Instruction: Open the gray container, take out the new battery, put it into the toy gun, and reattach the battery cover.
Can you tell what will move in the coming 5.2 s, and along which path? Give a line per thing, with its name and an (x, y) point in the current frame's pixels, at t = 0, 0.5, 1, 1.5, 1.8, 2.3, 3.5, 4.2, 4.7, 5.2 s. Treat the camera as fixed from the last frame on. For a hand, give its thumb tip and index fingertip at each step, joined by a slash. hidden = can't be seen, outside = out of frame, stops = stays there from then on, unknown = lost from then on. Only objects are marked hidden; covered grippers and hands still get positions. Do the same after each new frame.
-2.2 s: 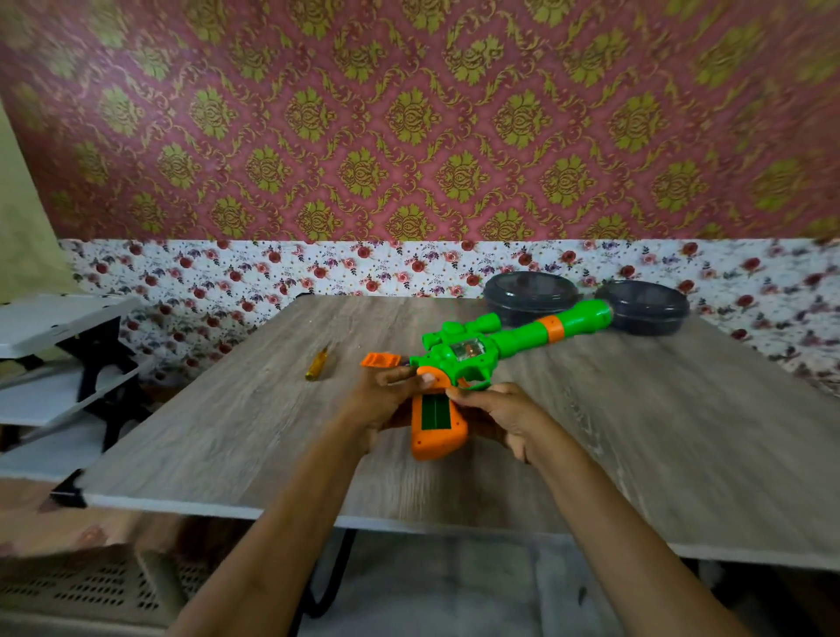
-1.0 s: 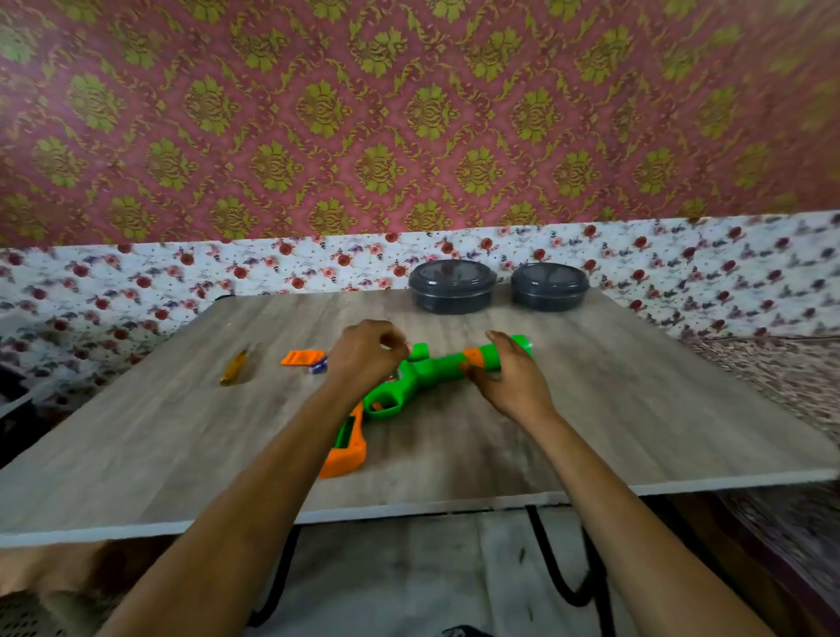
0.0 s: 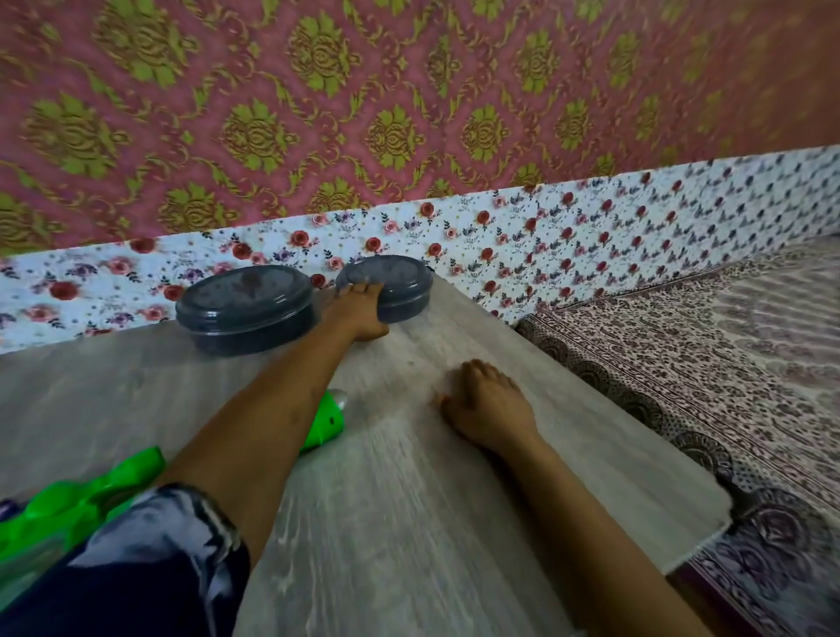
small gray container: (394, 298) (465, 369) (518, 462) (508, 448) (503, 447) (492, 437) (498, 435) (506, 431) (502, 426) (487, 421)
small dark gray lid: (388, 274) (462, 335) (526, 432) (525, 424) (516, 424) (504, 415) (515, 420) (491, 407) (499, 403) (520, 401)
left hand: (386, 325)/(378, 274) (434, 380)/(461, 346) (482, 538)/(525, 436) (459, 479)/(540, 426) (459, 479)/(539, 423) (421, 492)/(465, 430) (455, 491)/(517, 432) (468, 471)/(543, 415) (482, 471)/(548, 400) (508, 457)/(541, 394)
right hand: (434, 389)/(463, 352) (477, 422)/(523, 373) (512, 571)/(594, 437) (493, 529)/(594, 410) (490, 536)/(575, 406) (481, 532)/(575, 401) (500, 538)/(566, 407) (484, 528)/(594, 399) (486, 521)/(597, 397) (465, 539)/(574, 405)

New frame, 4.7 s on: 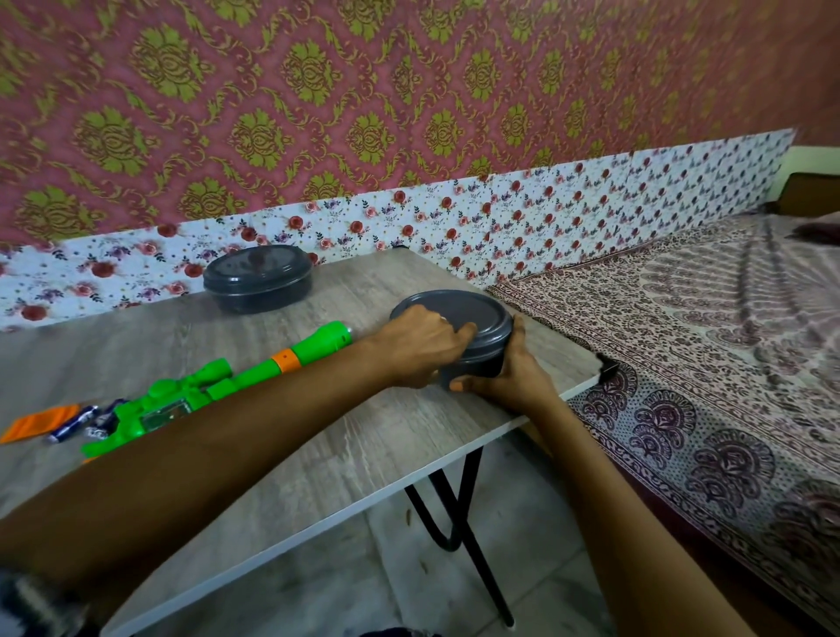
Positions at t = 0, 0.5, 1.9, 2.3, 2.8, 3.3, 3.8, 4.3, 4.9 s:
small gray container: (466, 357) (456, 357) (451, 344) stops
small dark gray lid: (457, 315) (470, 313) (396, 294) stops
purple battery: (73, 423) (73, 423) (73, 423) (73, 423) (73, 423) (80, 416) (54, 409) (258, 311) (348, 324)
pair of purple batteries: (105, 420) (105, 420) (105, 420) (105, 420) (105, 420) (104, 410) (103, 392) (327, 299) (454, 343)
left hand: (446, 348)/(483, 301) (460, 334)/(479, 298) (368, 295)/(365, 286) (192, 340)/(200, 325) outside/(3, 434) (78, 413)/(67, 418) (55, 414)/(47, 410) (254, 327)/(253, 322) (426, 323)/(423, 317)
right hand: (450, 383)/(519, 309) (438, 388)/(504, 313) (479, 336)/(515, 308) (287, 360)/(289, 335) (78, 416)/(93, 371) (92, 432)/(110, 399) (85, 418)/(110, 392) (305, 323)/(331, 309) (443, 351)/(457, 342)

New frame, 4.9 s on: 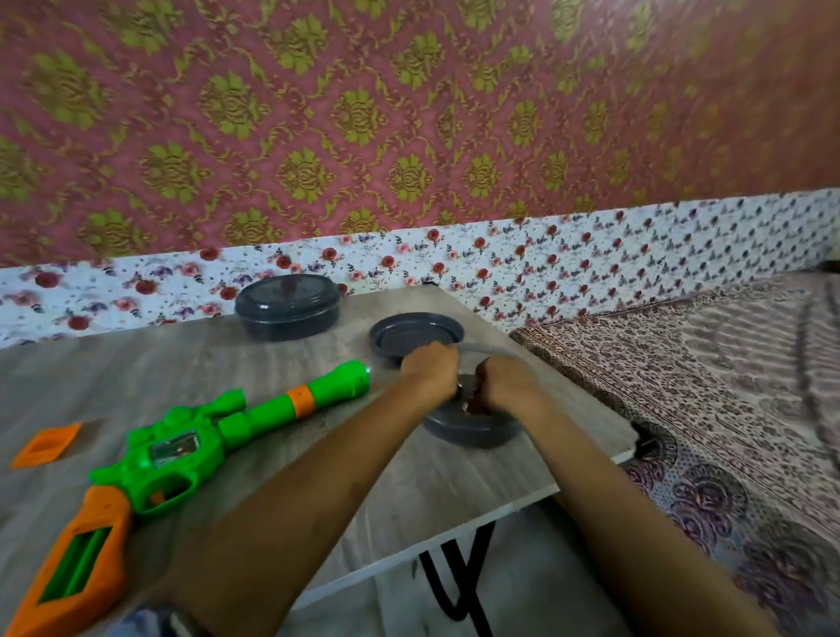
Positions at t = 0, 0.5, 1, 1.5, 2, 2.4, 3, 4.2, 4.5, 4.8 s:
small gray container: (470, 414) (470, 394) (467, 397) (466, 415) (471, 413) (471, 414) (470, 412) (411, 293) stops
small dark gray lid: (416, 334) (423, 333) (421, 270) (449, 364) (471, 371) (473, 373) (473, 374) (413, 274) stops
purple battery: (365, 369) (437, 386) (437, 386) hidden hidden hidden hidden hidden hidden hidden
left hand: (448, 370)/(445, 363) (396, 362)/(400, 350) (403, 292)/(399, 284) (393, 344)/(409, 346) (439, 358)/(422, 360) (437, 359)/(431, 370) (446, 359)/(436, 346) (394, 289)/(398, 276) (374, 276)/(374, 259) (281, 289)/(256, 292)
right hand: (463, 402)/(479, 393) (505, 368)/(523, 352) (514, 369)/(515, 359) (524, 356)/(508, 366) (525, 361)/(510, 369) (525, 366)/(521, 360) (529, 379)/(541, 354) (419, 291)/(436, 274) (428, 285)/(446, 269) (348, 284)/(353, 283)

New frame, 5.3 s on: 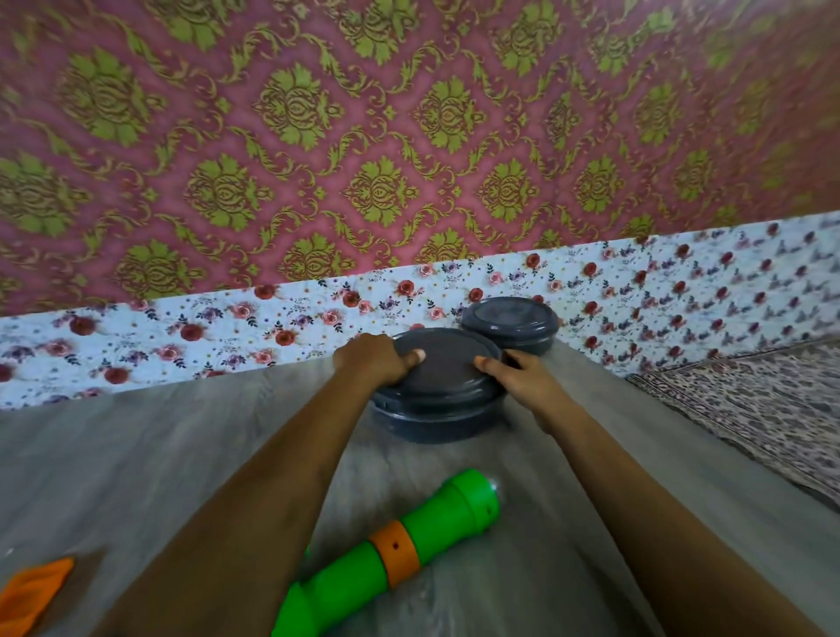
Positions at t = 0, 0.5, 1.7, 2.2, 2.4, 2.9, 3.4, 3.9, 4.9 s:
large gray container: (438, 408) (635, 487) outside outside outside (707, 612) (707, 606) (685, 603) (685, 603)
large dark gray lid: (440, 365) (620, 415) outside outside (822, 505) (448, 408) (461, 430) (440, 435) (440, 435)
pair of black and copper batteries: hidden hidden hidden hidden (704, 531) (704, 531) (704, 531) (668, 513) hidden
left hand: (424, 351)/(385, 361) (583, 390)/(526, 392) outside outside (787, 468)/(736, 410) (410, 397)/(396, 395) (445, 420)/(401, 421) (551, 534)/(543, 506) (606, 595)/(596, 558)
right hand: (473, 356)/(478, 357) (672, 414)/(666, 410) outside outside outside (837, 576)/(826, 520) outside/(830, 522) (682, 534)/(656, 495) outside

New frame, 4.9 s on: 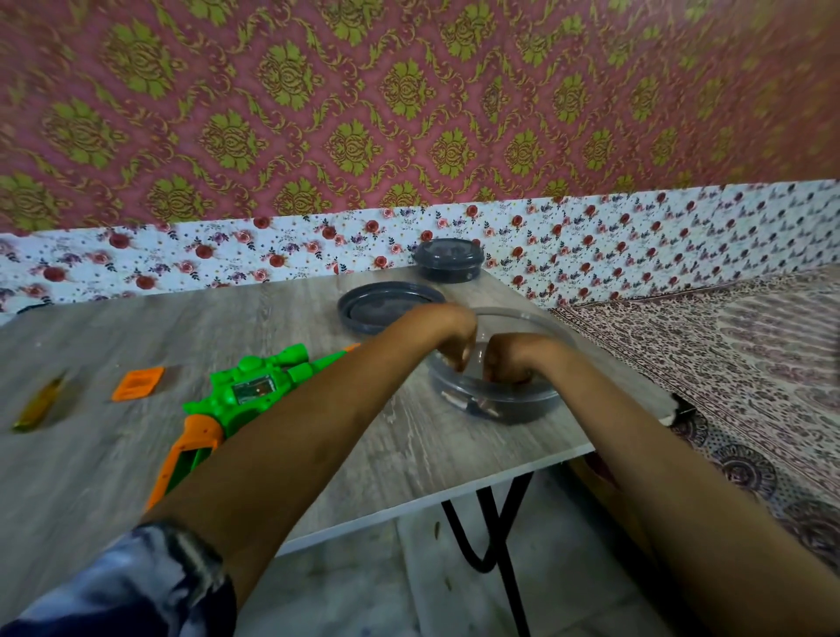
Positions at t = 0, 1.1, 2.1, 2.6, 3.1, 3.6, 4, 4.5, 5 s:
green and orange toy gun: (255, 390) (255, 390) (255, 390) (255, 390) (248, 380) (154, 281) (190, 290) (203, 295) (203, 298)
black and copper battery: (454, 398) (477, 356) (279, 344) (253, 373) (292, 383) (236, 331) (261, 332) (225, 336) (211, 357)
pair of black and copper batteries: hidden (512, 336) (328, 375) (325, 394) (323, 411) (280, 355) (290, 327) (261, 331) (232, 358)
left hand: (460, 364)/(462, 356) (475, 356)/(471, 359) (268, 327)/(271, 323) (212, 392)/(186, 409) (241, 405)/(233, 401) (122, 291)/(144, 312) (166, 304)/(180, 313) (181, 309)/(206, 312) (187, 305)/(217, 314)
right hand: (488, 378)/(495, 385) (511, 341)/(510, 339) (292, 343)/(288, 346) (248, 379)/(247, 385) (284, 380)/(289, 362) (242, 317)/(258, 319) (268, 319)/(271, 313) (223, 334)/(233, 323) (195, 367)/(203, 349)

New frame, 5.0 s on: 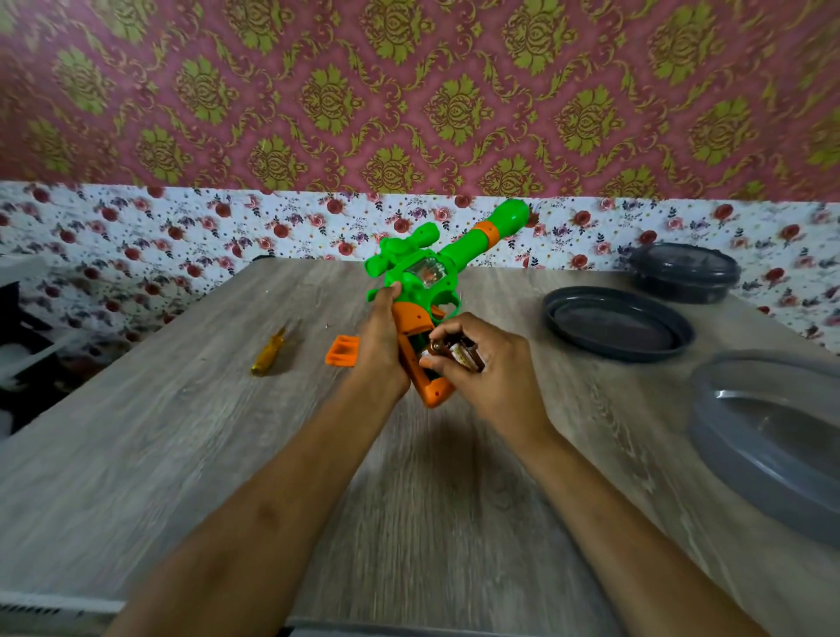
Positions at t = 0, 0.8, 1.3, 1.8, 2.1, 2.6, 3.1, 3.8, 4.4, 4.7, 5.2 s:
green and orange toy gun: (427, 276) (429, 277) (422, 285) (429, 288) (428, 289) (425, 291) (438, 294) (431, 291) (430, 289) (423, 288) (435, 295)
black and copper battery: (437, 347) (428, 345) (419, 353) (427, 352) (423, 353) (419, 356) (434, 363) (430, 365) (428, 363) (426, 360) hidden
pair of black and copper batteries: (466, 356) (463, 356) (469, 363) (459, 321) (493, 341) (471, 334) (473, 337) (517, 362) (489, 328) (464, 314) (480, 260)
left hand: (411, 282)/(434, 296) (413, 284)/(440, 296) (405, 290)/(417, 296) (416, 299)/(440, 304) (406, 294)/(419, 303) (402, 295)/(411, 307) (416, 298)/(431, 308) (409, 297)/(417, 310) (405, 294)/(415, 309) (401, 294)/(414, 305) (407, 299)/(422, 298)
right hand: (421, 356)/(432, 337) (420, 354)/(427, 334) (431, 359)/(422, 347) (422, 332)/(438, 308) (483, 315)/(463, 325) (480, 324)/(476, 312) (470, 308)/(492, 309) (516, 315)/(498, 337) (483, 338)/(478, 324) (482, 296)/(483, 308) (511, 260)/(501, 260)

